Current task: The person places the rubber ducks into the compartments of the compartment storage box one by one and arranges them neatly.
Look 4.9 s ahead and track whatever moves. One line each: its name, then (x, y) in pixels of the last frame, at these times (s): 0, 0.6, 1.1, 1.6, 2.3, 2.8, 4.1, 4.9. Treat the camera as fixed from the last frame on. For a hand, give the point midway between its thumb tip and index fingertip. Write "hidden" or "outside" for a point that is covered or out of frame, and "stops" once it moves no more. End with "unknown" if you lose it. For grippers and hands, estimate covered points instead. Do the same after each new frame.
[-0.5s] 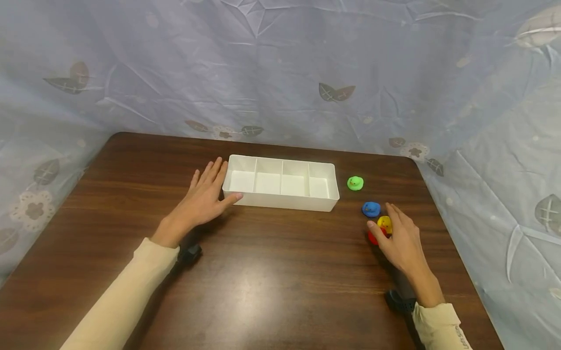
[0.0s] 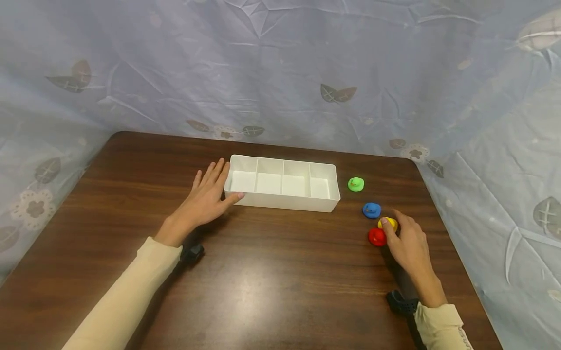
yellow rubber duck: (387, 224) (387, 224) (387, 225) (387, 224) (391, 220) (392, 208) (330, 172) (307, 169)
right hand: (387, 213) (386, 218) (385, 220) (385, 221) (390, 218) (392, 205) (331, 170) (306, 169)

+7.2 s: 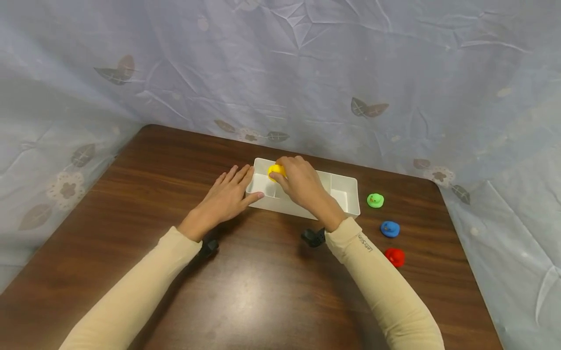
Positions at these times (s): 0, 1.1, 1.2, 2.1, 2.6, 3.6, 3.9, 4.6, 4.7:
yellow rubber duck: (276, 172) (264, 175) (264, 175) (260, 180) stops
right hand: (272, 171) (261, 175) (260, 175) (263, 174) (257, 177) (257, 180) (258, 182) (289, 175) (297, 176)

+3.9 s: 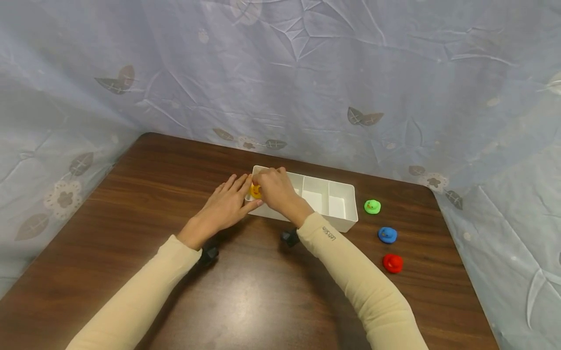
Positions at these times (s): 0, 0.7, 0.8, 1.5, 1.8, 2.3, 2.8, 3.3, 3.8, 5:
blue rubber duck: (387, 234) (387, 234) (387, 234) (387, 234) (387, 234) (387, 234) (387, 234) (387, 233) (390, 233) (391, 210)
right hand: (257, 188) (287, 182) (295, 182) (327, 182) (349, 183) (375, 195) (390, 214) (389, 225) (386, 228) (387, 205)

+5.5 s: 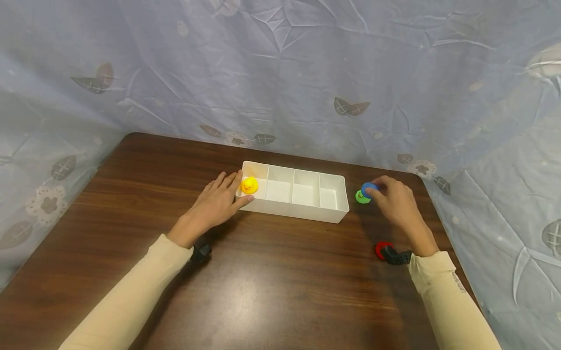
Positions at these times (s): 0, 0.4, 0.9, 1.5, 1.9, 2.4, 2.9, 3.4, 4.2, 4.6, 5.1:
blue rubber duck: (369, 190) (361, 183) (348, 178) (332, 174) (323, 172) (308, 171) (294, 173) (283, 180) (275, 184) (274, 184) (275, 194)
right hand: (368, 186) (359, 180) (345, 176) (329, 174) (321, 170) (304, 170) (290, 174) (278, 179) (269, 185) (269, 184) (273, 180)

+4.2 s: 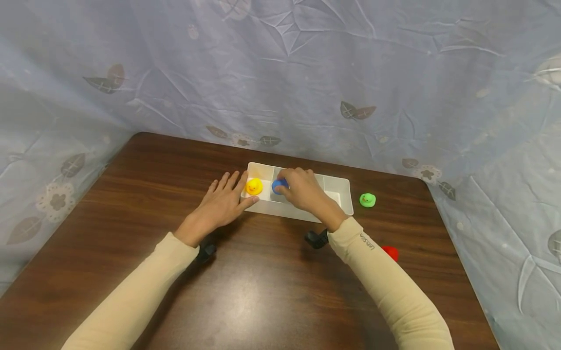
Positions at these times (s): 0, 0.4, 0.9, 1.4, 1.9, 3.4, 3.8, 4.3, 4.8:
right hand: (274, 186) (274, 186) (278, 181) (278, 190) (289, 181) (343, 180) (358, 180) (368, 184) (369, 190)

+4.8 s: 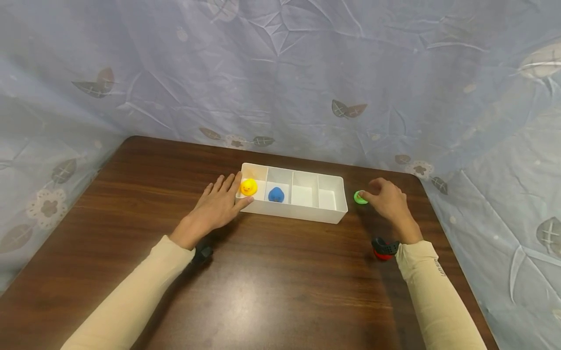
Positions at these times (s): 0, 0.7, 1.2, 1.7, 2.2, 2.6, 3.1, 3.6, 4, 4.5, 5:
green rubber duck: (360, 197) (362, 197) (361, 195) (364, 194) (367, 190) (366, 189) (364, 185) (355, 178) (345, 175) (335, 174) (326, 176)
right hand: (363, 188) (359, 193) (358, 194) (361, 193) (364, 190) (363, 188) (361, 185) (351, 178) (343, 175) (331, 176) (321, 178)

